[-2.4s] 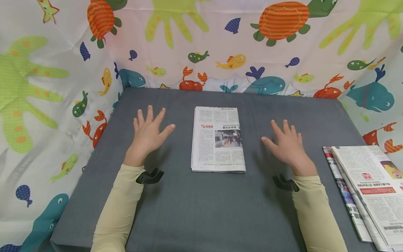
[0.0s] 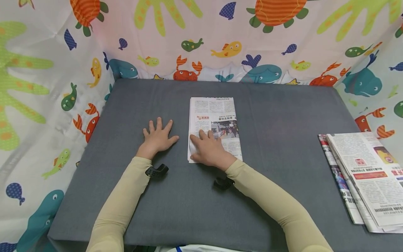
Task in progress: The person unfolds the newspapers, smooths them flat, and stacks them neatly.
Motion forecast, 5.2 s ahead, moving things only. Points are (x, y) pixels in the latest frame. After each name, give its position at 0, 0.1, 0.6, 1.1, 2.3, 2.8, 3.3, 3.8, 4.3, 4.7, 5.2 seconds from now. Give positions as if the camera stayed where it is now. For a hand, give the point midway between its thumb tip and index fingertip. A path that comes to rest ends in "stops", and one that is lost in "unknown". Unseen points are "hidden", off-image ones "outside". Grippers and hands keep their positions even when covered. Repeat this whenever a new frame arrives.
newspaper with red masthead and flower photos: (214, 130) (214, 129) (214, 129) (215, 128) hidden hidden (243, 130) stops
left hand: (178, 128) (182, 130) (191, 140) unknown
right hand: (192, 145) (193, 144) (197, 140) (206, 125) unknown

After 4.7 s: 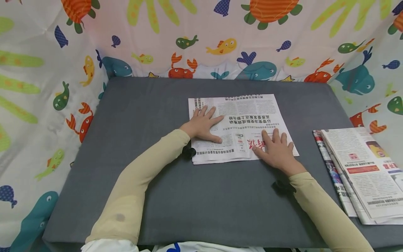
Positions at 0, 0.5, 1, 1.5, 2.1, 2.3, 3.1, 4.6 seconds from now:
newspaper with red masthead and flower photos: (239, 128) (238, 129) (229, 126) (225, 124) stops
right hand: (259, 139) (259, 138) (247, 120) (229, 108) (226, 108) (229, 111) (260, 132) (264, 128)

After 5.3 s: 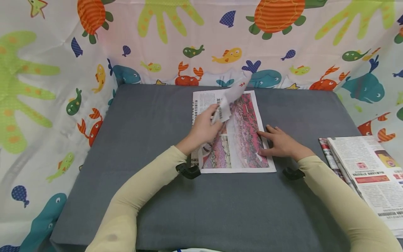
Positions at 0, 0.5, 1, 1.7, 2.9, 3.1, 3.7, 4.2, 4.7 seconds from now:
newspaper with red masthead and flower photos: (228, 130) (205, 128) (195, 129) (195, 129) (193, 130) (192, 134) (197, 142) (198, 143) (204, 140)
left hand: (222, 112) (160, 120) (136, 141) unknown
right hand: (258, 142) (258, 142) (258, 142) (257, 135) (221, 130) (220, 140) (216, 167) (213, 175) (224, 149)

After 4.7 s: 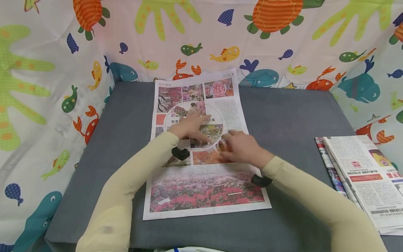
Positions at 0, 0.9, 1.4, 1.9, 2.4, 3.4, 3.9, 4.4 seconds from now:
newspaper with red masthead and flower photos: (201, 139) (204, 143) (207, 147) stops
left hand: (211, 129) (184, 131) unknown
right hand: (221, 148) (228, 133) (233, 136) unknown

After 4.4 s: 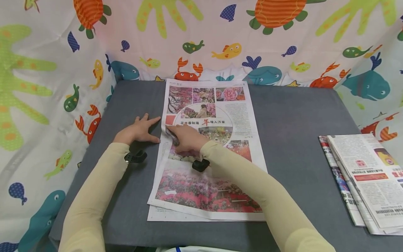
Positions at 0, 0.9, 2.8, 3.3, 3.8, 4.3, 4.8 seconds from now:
left hand: (163, 129) (176, 136) (139, 126) (138, 126) (153, 116) (182, 121) (182, 123)
right hand: (172, 137) (183, 127) unknown

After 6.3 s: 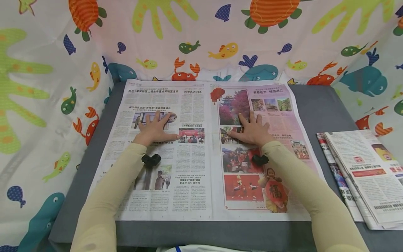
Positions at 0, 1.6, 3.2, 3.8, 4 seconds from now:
folded newspaper with red banner and yellow-purple ad: (368, 172) hidden hidden (276, 113) (253, 106)

